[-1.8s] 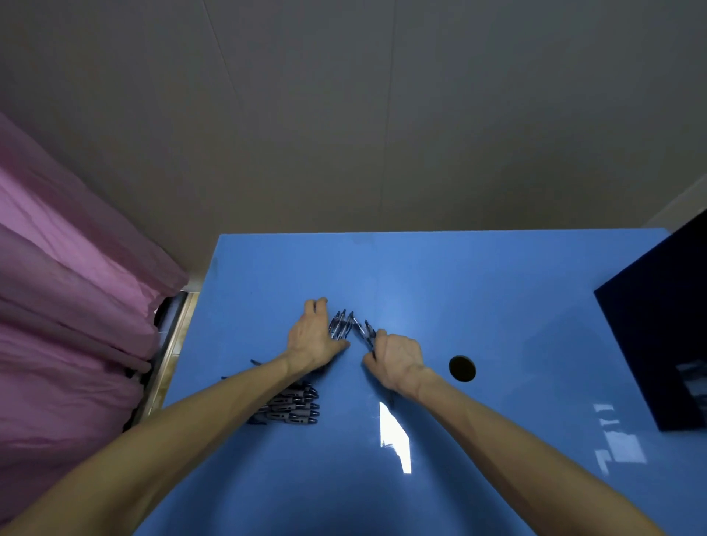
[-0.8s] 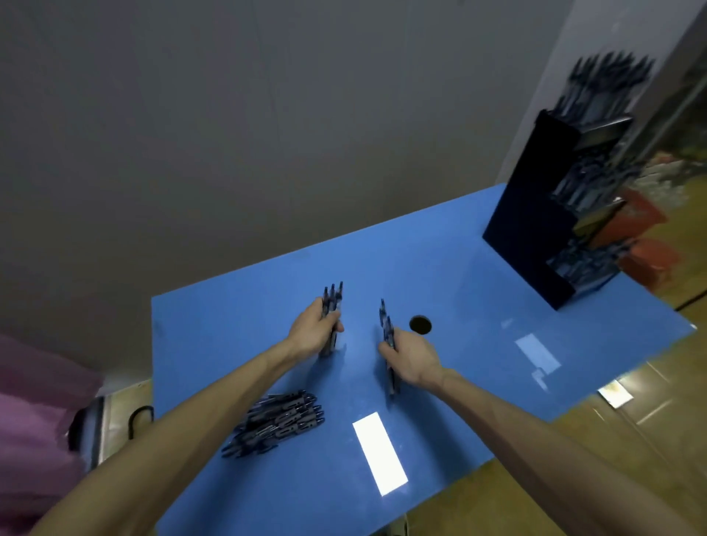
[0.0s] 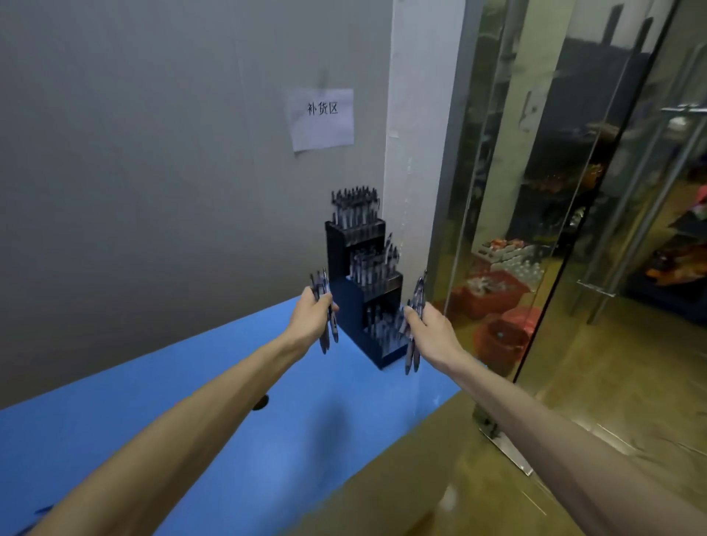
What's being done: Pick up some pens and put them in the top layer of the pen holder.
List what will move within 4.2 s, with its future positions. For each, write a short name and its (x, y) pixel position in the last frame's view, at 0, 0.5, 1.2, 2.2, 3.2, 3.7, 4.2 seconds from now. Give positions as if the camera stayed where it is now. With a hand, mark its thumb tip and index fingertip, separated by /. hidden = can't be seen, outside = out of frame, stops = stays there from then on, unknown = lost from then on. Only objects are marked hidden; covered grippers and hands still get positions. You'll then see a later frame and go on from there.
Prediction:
bunch of black pens: (325, 309) (373, 246) (370, 212) (372, 230) (371, 235) (368, 231) (368, 228)
bunch of black pens: (415, 323) (461, 251) (421, 217) (396, 233) (398, 238) stops
left hand: (324, 296)/(328, 301) (379, 245)/(371, 255) (379, 213)/(378, 215) (381, 234)/(379, 235) (380, 243)/(376, 246) (380, 240)/(375, 242) (378, 238)/(377, 236)
right hand: (408, 304)/(412, 325) (453, 250)/(451, 264) (412, 224)/(417, 228) (389, 237)/(395, 245) (390, 248)/(403, 249) (389, 248)/(396, 251) (389, 251)/(395, 252)

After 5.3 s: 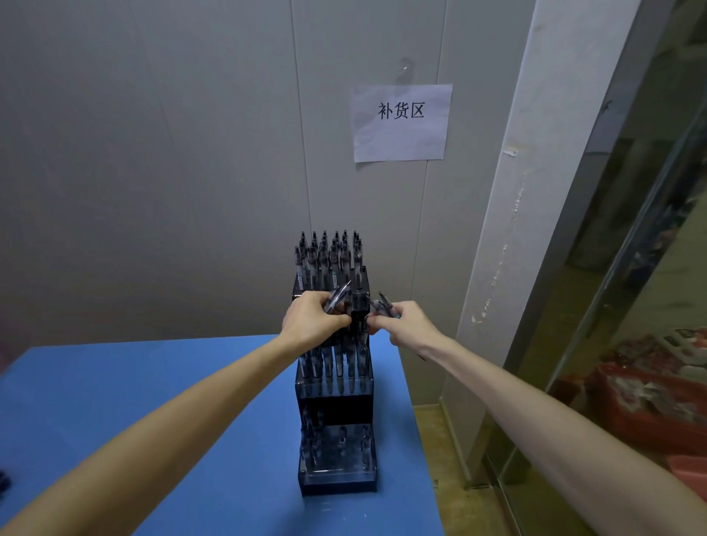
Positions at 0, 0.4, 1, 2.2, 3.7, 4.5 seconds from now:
bunch of black pens: (336, 298) (334, 299) (293, 287) (281, 294) (295, 190) (292, 226)
bunch of black pens: (389, 311) (381, 297) (363, 291) (352, 298) (386, 214) (357, 185)
left hand: (347, 319)/(341, 319) (349, 316)/(344, 316) (304, 278)/(299, 305) (290, 290)/(286, 309) (308, 191)/(297, 197) (315, 240)/(306, 238)
right hand: (372, 319)/(372, 325) (358, 301)/(362, 308) (347, 296)/(360, 310) (343, 307)/(354, 318) (369, 186)/(386, 216) (346, 165)/(353, 169)

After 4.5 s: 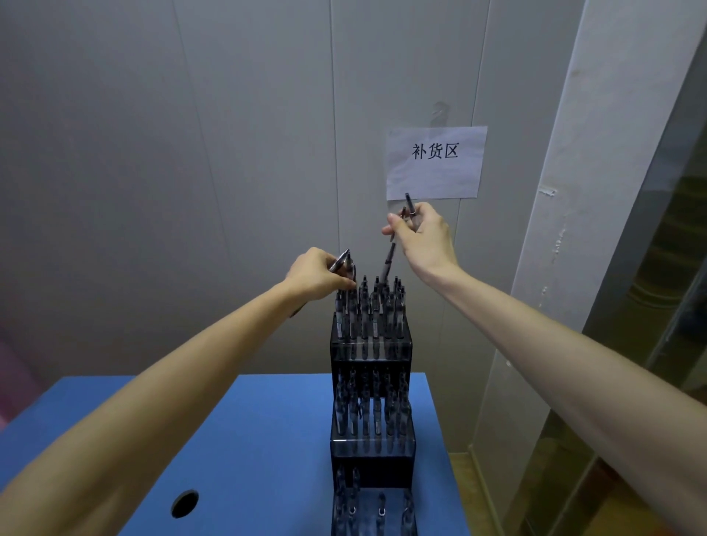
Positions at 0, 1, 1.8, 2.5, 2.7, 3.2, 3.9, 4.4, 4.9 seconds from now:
bunch of black pens: (333, 271) (330, 269) (331, 270) (333, 269) (334, 268) (328, 271) (332, 285) (353, 368) (371, 451)
bunch of black pens: (403, 232) (395, 246) (387, 261) (402, 258) (399, 255) (387, 254) (416, 275) (424, 370) (412, 430)
left hand: (356, 285)/(346, 283) (351, 287)/(341, 285) (351, 287)/(344, 286) (348, 291)/(336, 287) (346, 293)/(336, 286) (350, 281)/(352, 282) (349, 259)/(347, 265) (368, 344)/(353, 322) (381, 432)/(370, 413)
right hand: (393, 212)/(399, 216) (375, 259)/(374, 259) (373, 275)/(372, 274) (392, 267)/(387, 272) (387, 263)/(382, 269) (370, 259)/(369, 271) (410, 240)/(398, 258) (410, 344)/(419, 316) (412, 407)/(418, 404)

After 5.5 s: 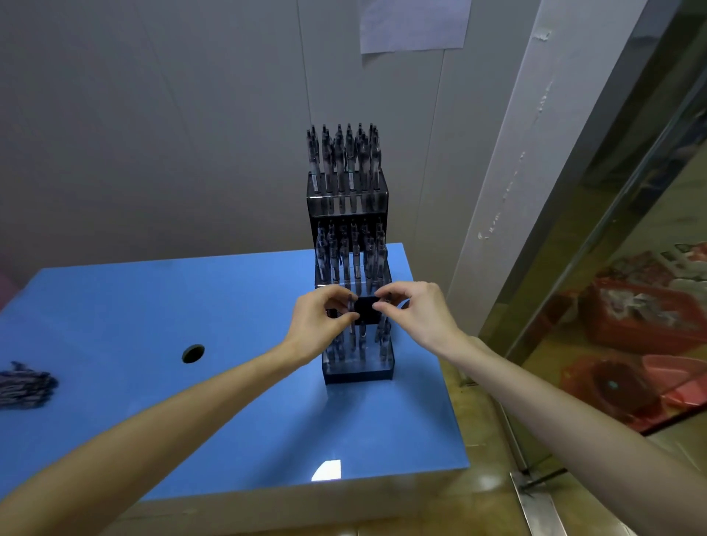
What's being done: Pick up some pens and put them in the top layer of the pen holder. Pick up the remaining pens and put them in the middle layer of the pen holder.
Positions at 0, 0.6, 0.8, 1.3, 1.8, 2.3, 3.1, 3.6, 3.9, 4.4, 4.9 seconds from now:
bunch of black pens: (350, 323) (349, 337) (348, 340) (350, 343) (350, 346) hidden hidden hidden hidden hidden hidden
bunch of black pens: (384, 318) (378, 335) (377, 339) (376, 338) (375, 343) hidden hidden hidden hidden hidden hidden
left hand: (355, 316)/(354, 303) (351, 333)/(353, 317) (348, 333)/(352, 319) (349, 339)/(351, 329) (351, 346)/(349, 316) (242, 364)/(236, 339) outside outside outside outside outside/(10, 358)
right hand: (377, 304)/(376, 296) (372, 322)/(371, 313) (370, 328)/(370, 316) (370, 337)/(368, 308) (372, 345)/(374, 308) (296, 359)/(288, 324) (21, 428)/(32, 371) outside outside/(27, 352) (10, 370)/(27, 366) (45, 361)/(59, 354)

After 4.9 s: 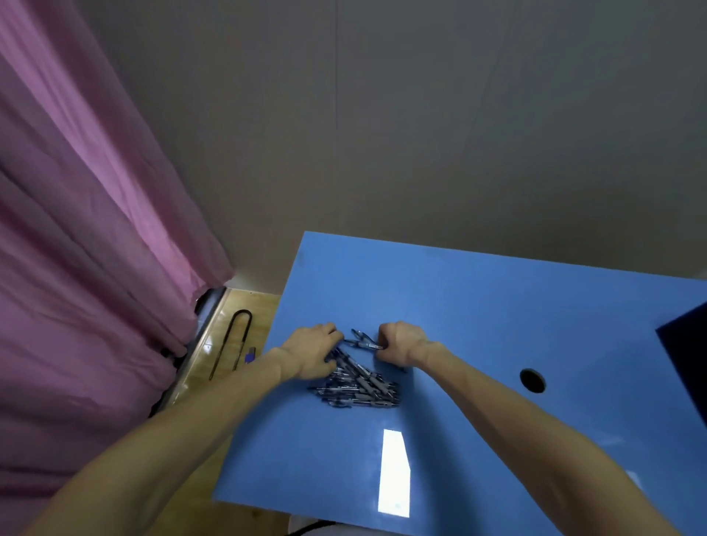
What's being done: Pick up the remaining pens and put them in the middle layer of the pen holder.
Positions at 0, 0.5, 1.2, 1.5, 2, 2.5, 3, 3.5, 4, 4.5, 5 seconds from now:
bunch of black pens: hidden hidden hidden hidden (355, 358) (360, 353) (358, 343) (370, 341) (377, 337) (378, 329) (370, 335)
bunch of black pens: (371, 346) (370, 347) (374, 345) (377, 346) (375, 348) (386, 346) (390, 344) (401, 343) (423, 337) (443, 331) (443, 335)
left hand: (334, 360)/(336, 338) (339, 347)/(340, 332) (334, 346)/(340, 328) (339, 347)/(354, 333) (341, 354)/(344, 344) (335, 337)/(338, 336) (345, 317)/(326, 315) (377, 322)/(359, 308) (383, 319)/(375, 307) (391, 321)/(384, 313) (381, 331)/(379, 322)
right hand: (380, 352)/(386, 346) (362, 355)/(383, 350) (371, 347)/(385, 342) (378, 343)/(388, 340) (372, 354)/(381, 343) (377, 346)/(393, 338) (373, 331)/(397, 321) (393, 324)/(405, 320) (414, 314)/(424, 314) (434, 311)/(442, 315) (436, 316)/(443, 318)

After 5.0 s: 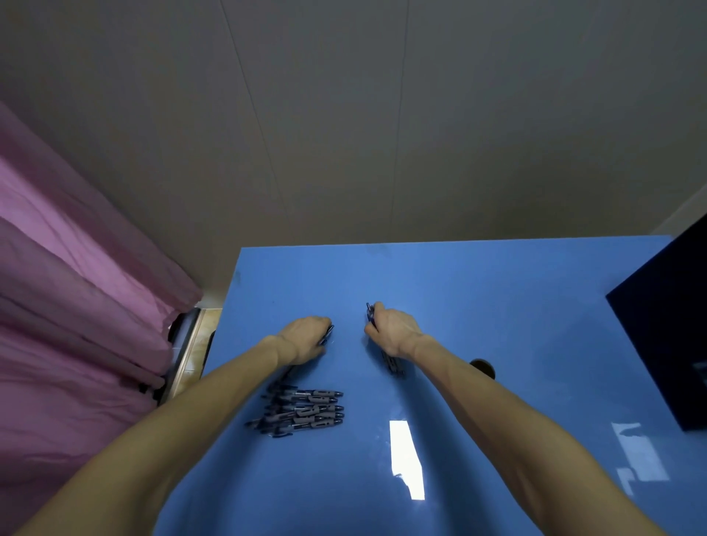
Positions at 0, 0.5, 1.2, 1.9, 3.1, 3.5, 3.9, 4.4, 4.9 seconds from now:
bunch of black pens: (309, 351) (307, 337) (350, 297) (671, 308) outside outside outside outside outside
bunch of black pens: (383, 339) (380, 332) (418, 316) outside outside outside outside outside outside
left hand: (321, 345)/(318, 336) (312, 322)/(320, 315) (353, 280)/(356, 272) (681, 273)/outside outside outside outside outside outside
right hand: (374, 321)/(382, 322) (372, 313)/(380, 314) (424, 292)/(424, 298) outside outside outside outside outside outside

